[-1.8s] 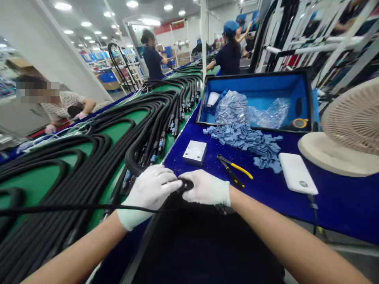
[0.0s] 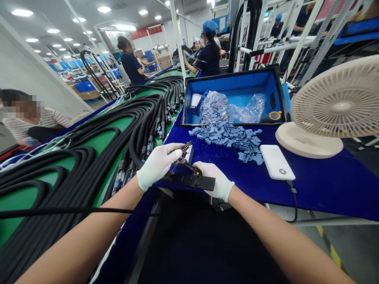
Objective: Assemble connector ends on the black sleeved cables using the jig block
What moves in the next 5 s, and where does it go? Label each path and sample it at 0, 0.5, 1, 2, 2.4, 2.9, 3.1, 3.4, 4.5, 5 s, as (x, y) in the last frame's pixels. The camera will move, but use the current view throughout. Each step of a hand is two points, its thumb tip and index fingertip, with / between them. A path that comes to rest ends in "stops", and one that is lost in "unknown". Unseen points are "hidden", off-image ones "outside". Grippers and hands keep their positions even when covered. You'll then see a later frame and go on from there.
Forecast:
yellow and black pliers: (193, 169) (193, 168) (194, 168) (223, 168) (223, 168) (223, 168) (223, 168) (223, 168) hidden hidden
black sleeved cable with connector: (179, 170) (182, 168) (182, 171) (192, 170) (191, 160) (153, 155) (158, 143) (162, 147) (164, 144) (127, 190)
small blue plastic clip: hidden hidden hidden hidden hidden hidden hidden (224, 142) (168, 146) (130, 191)
left hand: (182, 150)/(186, 145) (190, 150)/(191, 145) (191, 153)/(193, 155) (195, 174)/(202, 161) (186, 166)/(187, 167) (161, 133)/(161, 130) (167, 126)/(165, 122) (169, 129)/(168, 128) (171, 131)/(171, 127) unknown
right hand: (198, 179)/(192, 173) (195, 173)/(194, 173) (195, 175)/(194, 174) (198, 184)/(199, 167) (199, 172)/(203, 158) (241, 159)/(241, 157) (233, 153)/(234, 152) (218, 146)/(217, 144) (168, 152)/(175, 152) (173, 155)/(174, 155)

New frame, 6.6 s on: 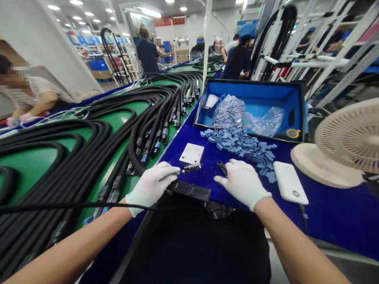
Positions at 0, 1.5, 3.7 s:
yellow and black pliers: (224, 169) (199, 171) (231, 177)
black sleeved cable with connector: (179, 180) (189, 166) (173, 160)
left hand: (175, 175)/(180, 172) (199, 153)/(202, 149) (174, 137)/(172, 135)
right hand: (215, 177)/(224, 177) (202, 182)/(198, 175) (252, 176)/(248, 174)

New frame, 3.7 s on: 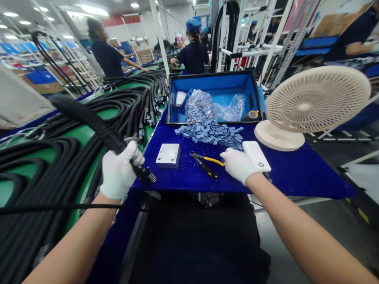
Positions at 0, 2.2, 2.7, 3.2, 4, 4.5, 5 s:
yellow and black pliers: (206, 163) (206, 163) (206, 163) (198, 161) (174, 175) (180, 174) (179, 169)
black sleeved cable with connector: (135, 164) (142, 213) stops
black sleeved cable with connector: hidden outside (102, 203) (140, 185) (158, 178) (162, 175) (167, 170)
left hand: (138, 142)/(137, 141) (11, 219)/(16, 219) (60, 183)/(53, 175) (141, 180)/(142, 173) (158, 168)/(160, 162) (171, 161)/(170, 147) (173, 154)/(175, 147)
right hand: (225, 160)/(223, 160) (146, 173)/(143, 169) (114, 227)/(113, 216) (200, 173)/(204, 169) (171, 191)/(159, 178) (188, 178)/(179, 178) (179, 173)/(180, 173)

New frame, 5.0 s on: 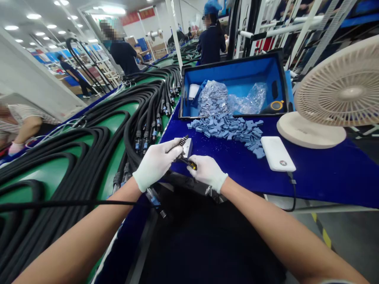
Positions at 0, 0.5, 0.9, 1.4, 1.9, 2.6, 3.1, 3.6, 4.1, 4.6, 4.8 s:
yellow and black pliers: (189, 163) (212, 167) stops
black sleeved cable with connector: (176, 164) (181, 160) (186, 168) (185, 171) (144, 164) (156, 140) (155, 140) (91, 177) (85, 241) (85, 241) hidden
black sleeved cable with connector: hidden hidden hidden hidden hidden hidden hidden hidden (66, 251) (119, 198) (149, 193)
small blue plastic clip: hidden hidden hidden hidden hidden (216, 136) (162, 141) (105, 176) (96, 244) hidden hidden
left hand: (182, 148)/(185, 141) (184, 154)/(186, 142) (189, 168)/(196, 165) (190, 176)/(193, 143) (145, 143)/(147, 142) (169, 124)/(168, 123) (166, 126)/(165, 123) (102, 149)/(107, 150) (83, 205)/(86, 203) unknown
right hand: (189, 168)/(190, 167) (196, 180)/(195, 158) (190, 181)/(191, 161) (193, 181)/(189, 167) (209, 150)/(205, 145) (214, 139)/(215, 138) (165, 145)/(173, 146) (170, 149)/(174, 149) (169, 152)/(170, 153) (135, 212)/(125, 194) (163, 205)/(147, 197)

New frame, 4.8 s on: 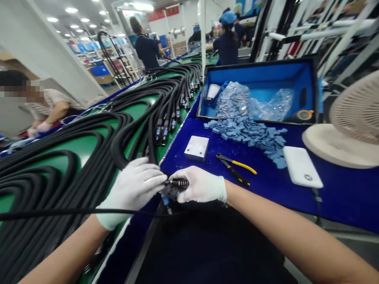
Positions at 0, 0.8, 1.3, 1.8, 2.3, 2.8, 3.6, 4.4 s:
yellow and black pliers: (235, 168) (209, 160) (207, 163) (207, 157) (222, 161) (237, 166) stops
black sleeved cable with connector: (169, 184) (195, 159) (196, 160) (207, 153) (212, 154) (216, 164) stops
left hand: (158, 182)/(163, 174) (193, 149)/(194, 144) (197, 147)/(200, 142) (206, 143)/(207, 138) (210, 153)/(214, 143) (209, 165)/(218, 162) (215, 169)/(224, 164) (211, 169)/(212, 145)
right hand: (182, 197)/(168, 188) (212, 174)/(201, 172) (211, 173)/(208, 172) (212, 167)/(209, 165) (221, 167)/(222, 151) (214, 178)/(211, 150) (221, 181)/(215, 155) (220, 177)/(215, 155)

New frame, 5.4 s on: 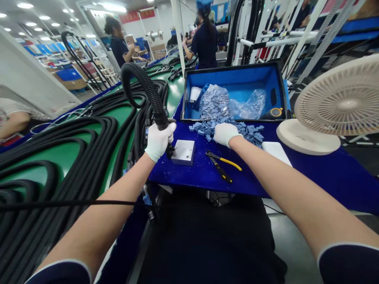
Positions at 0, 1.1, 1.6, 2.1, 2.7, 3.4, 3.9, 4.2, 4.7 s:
yellow and black pliers: (222, 165) (222, 165) (222, 165) (222, 165) (214, 160) (192, 161) (192, 160) (194, 159) (240, 168)
black sleeved cable with connector: (168, 142) (93, 182) (80, 248) (80, 248) hidden hidden hidden hidden hidden
black sleeved cable with connector: hidden hidden (57, 264) (96, 197) (171, 177) (180, 163) (182, 159) (184, 157) (189, 157)
small blue plastic clip: hidden (97, 182) (79, 249) (79, 249) hidden hidden hidden hidden hidden
left hand: (176, 125)/(175, 122) (100, 154)/(96, 148) (99, 199)/(95, 198) (30, 167)/(36, 159) (168, 176)/(170, 169) (181, 158)/(180, 152) (190, 145)/(190, 142) (190, 145)/(188, 140) (191, 153)/(193, 144)
right hand: (217, 136)/(219, 134) (176, 150)/(177, 150) (178, 152)/(176, 151) (130, 207)/(123, 176) (206, 174)/(216, 171) (200, 174)/(187, 168) (199, 172)/(196, 172) (199, 167)/(195, 169) (203, 169)/(202, 157)

